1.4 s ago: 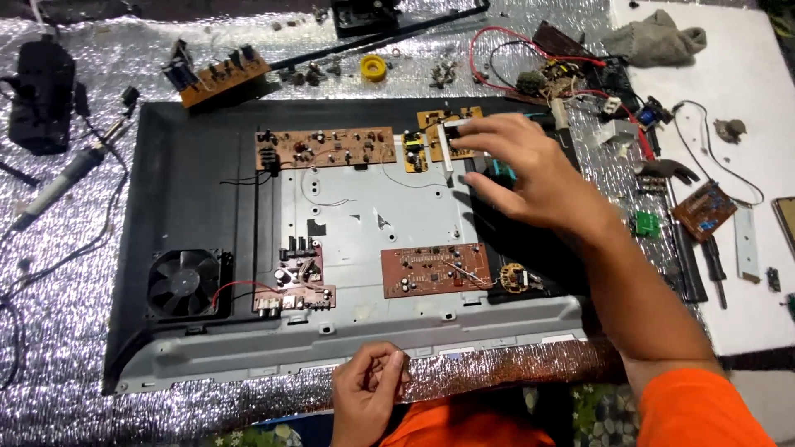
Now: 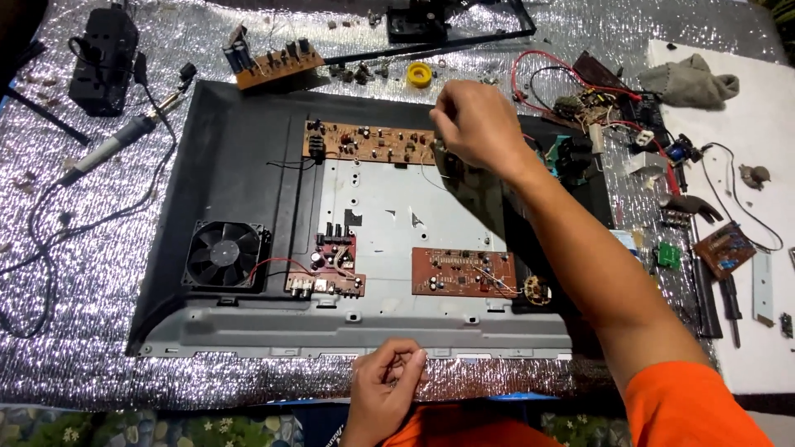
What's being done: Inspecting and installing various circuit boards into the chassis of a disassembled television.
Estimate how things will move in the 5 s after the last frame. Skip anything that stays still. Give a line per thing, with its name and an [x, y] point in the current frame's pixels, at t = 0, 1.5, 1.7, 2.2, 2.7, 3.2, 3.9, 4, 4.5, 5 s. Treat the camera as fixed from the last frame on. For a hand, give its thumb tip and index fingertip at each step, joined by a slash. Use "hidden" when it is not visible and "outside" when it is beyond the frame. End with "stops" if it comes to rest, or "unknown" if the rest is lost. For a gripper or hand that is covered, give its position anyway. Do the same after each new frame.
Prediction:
brown circuit board with tall capacitors: [276, 67] [257, 51] [265, 62] [265, 49] [308, 40] outside outside outside [370, 106] [366, 145]
small red circuit board: [236, 36] [236, 36] [235, 37] [271, 17] outside outside outside outside [316, 111] [309, 107]
left hand: [420, 359]/[422, 361] [417, 342]/[415, 345] [416, 338]/[415, 341] [422, 342]/[417, 348] [411, 343]/[413, 344] [405, 345]/[406, 350] [384, 336]/[394, 336] [335, 337]/[359, 321] [249, 193]/[222, 162] [294, 186]/[243, 137]
right hand: [443, 113]/[448, 116] [285, 74]/[277, 5] [284, 84]/[294, 49] [301, 80]/[286, 11] [341, 81]/outside outside outside outside [449, 43]/[405, 59] [454, 83]/[401, 107]

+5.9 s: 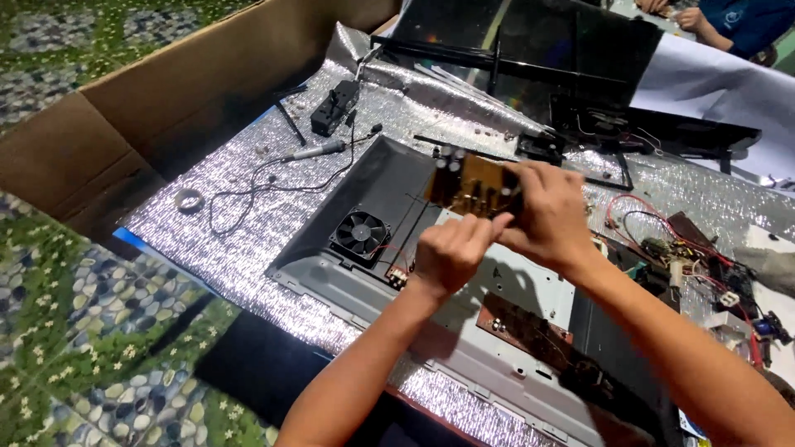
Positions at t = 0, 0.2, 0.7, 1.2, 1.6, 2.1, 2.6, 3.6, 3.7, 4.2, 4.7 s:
brown circuit board with tall capacitors: [475, 184] [461, 181] [408, 169] [397, 179] [387, 188] [384, 189] [385, 198] stops
small red circuit board: hidden hidden hidden hidden [350, 149] [358, 145] [362, 147] [357, 143] [357, 150] [363, 161] [364, 159]
left hand: [503, 217]/[474, 239] [462, 172]/[447, 187] [388, 147]/[388, 150] [357, 125]/[343, 138] [348, 122]/[346, 147] [357, 118]/[348, 140] [361, 116]/[353, 140] [346, 119]/[348, 143] [348, 128]/[348, 150] [354, 139]/[356, 157] [354, 138]/[358, 156]
right hand: [500, 218]/[505, 164] [457, 216]/[479, 173] [391, 192]/[431, 177] [377, 190]/[424, 188] [389, 177]/[415, 163] [375, 183]/[379, 172] [379, 181]/[385, 178] [376, 183]/[377, 174] stops

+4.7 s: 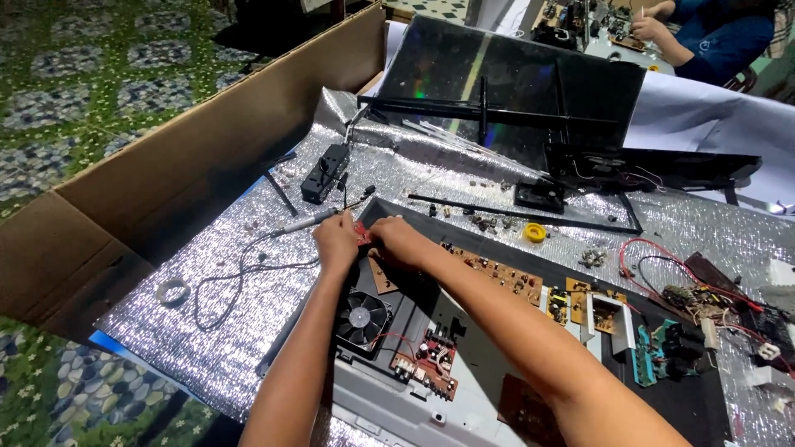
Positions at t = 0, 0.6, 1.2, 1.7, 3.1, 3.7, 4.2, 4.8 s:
brown circuit board with tall capacitors: [383, 269] [382, 270] [381, 272] [380, 273] [383, 269] [397, 272] [401, 267] [408, 261]
small red circuit board: [361, 232] [361, 232] [361, 234] [364, 239] [369, 221] [357, 228] [345, 234] [357, 230]
left hand: [349, 212]/[355, 230] [349, 211]/[354, 228] [350, 213]/[353, 230] [352, 218]/[356, 233] [360, 210]/[368, 231] [358, 220]/[345, 224] [375, 228]/[358, 229] [385, 232]/[387, 251]
right hand: [372, 253]/[376, 248] [370, 251]/[374, 245] [371, 253]/[373, 246] [371, 255]/[374, 247] [369, 241]/[374, 240] [377, 246]/[382, 242] [383, 230]/[385, 230] [393, 226]/[382, 214]

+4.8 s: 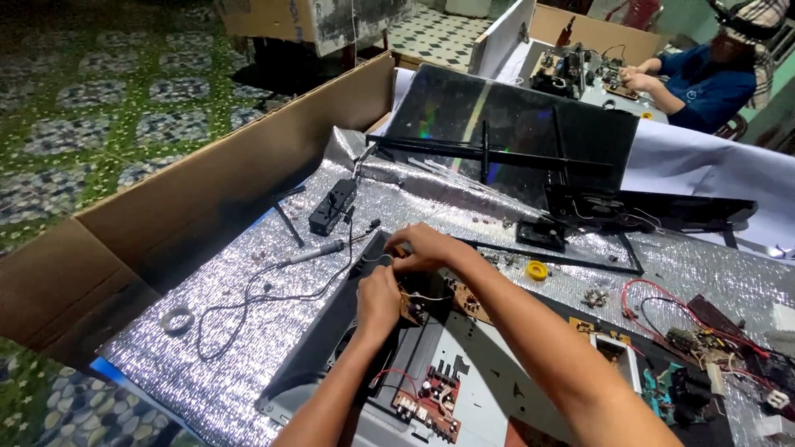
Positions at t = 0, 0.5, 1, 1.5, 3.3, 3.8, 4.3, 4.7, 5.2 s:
small red circuit board: [363, 266] [363, 266] [363, 266] [350, 268] [611, 225] [705, 341] outside stops
left hand: [389, 268]/[390, 288] [390, 273]/[388, 298] [384, 275]/[387, 300] [387, 282]/[389, 302] [380, 292]/[380, 307] [378, 285]/[383, 313] [381, 286]/[385, 304] [385, 281]/[383, 289] [382, 288]/[369, 296]
right hand: [396, 263]/[386, 251] [403, 257]/[390, 255] [384, 264]/[382, 264] [389, 280]/[389, 275] [691, 214]/[699, 220] unknown

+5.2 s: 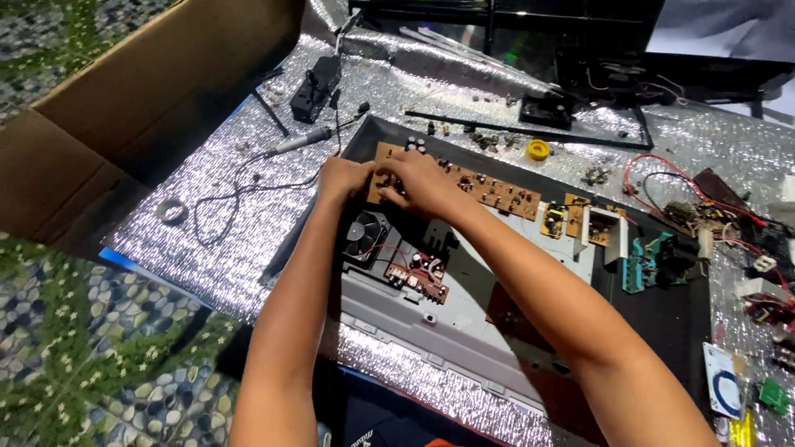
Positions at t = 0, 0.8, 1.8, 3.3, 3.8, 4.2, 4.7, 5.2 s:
left hand: [371, 166]/[358, 175] [376, 152]/[369, 173] [381, 154]/[375, 178] [391, 160]/[389, 190] [388, 167]/[385, 192] [387, 166]/[387, 199] [380, 167]/[388, 196] [375, 150]/[370, 175]
right hand: [385, 190]/[385, 173] [376, 177]/[375, 175] [405, 157]/[408, 155] [391, 120]/[390, 111] [403, 182]/[402, 170] [405, 183]/[397, 168] [392, 178]/[392, 176] [429, 139]/[431, 120]

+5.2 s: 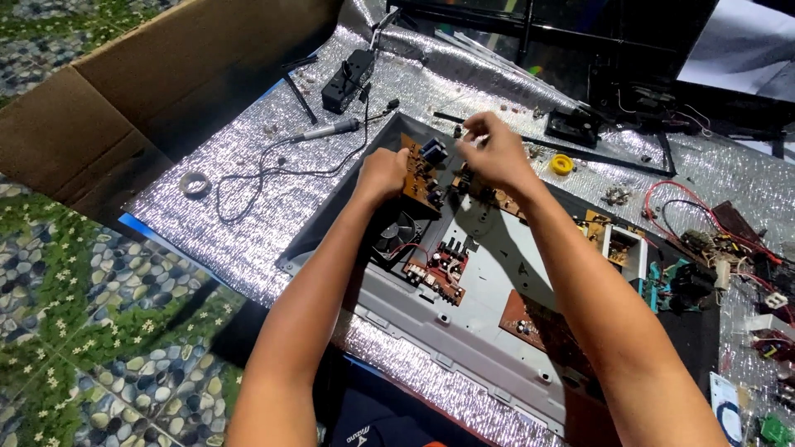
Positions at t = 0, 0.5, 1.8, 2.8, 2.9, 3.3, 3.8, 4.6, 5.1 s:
brown circuit board with tall capacitors: [420, 173] [410, 169] [404, 168] [413, 177] stops
left hand: [406, 151]/[397, 175] [392, 147]/[378, 162] [369, 138]/[367, 160] [400, 149]/[387, 164] [402, 150]/[388, 164] [398, 148]/[389, 166] [396, 144]/[389, 165] stops
right hand: [462, 146]/[466, 127] [433, 156]/[438, 137] [436, 183]/[443, 163] [443, 173]/[445, 175] [442, 174]/[443, 175] [437, 181]/[432, 178] [438, 192]/[433, 187] [454, 167]/[455, 168] [466, 164]/[462, 169]

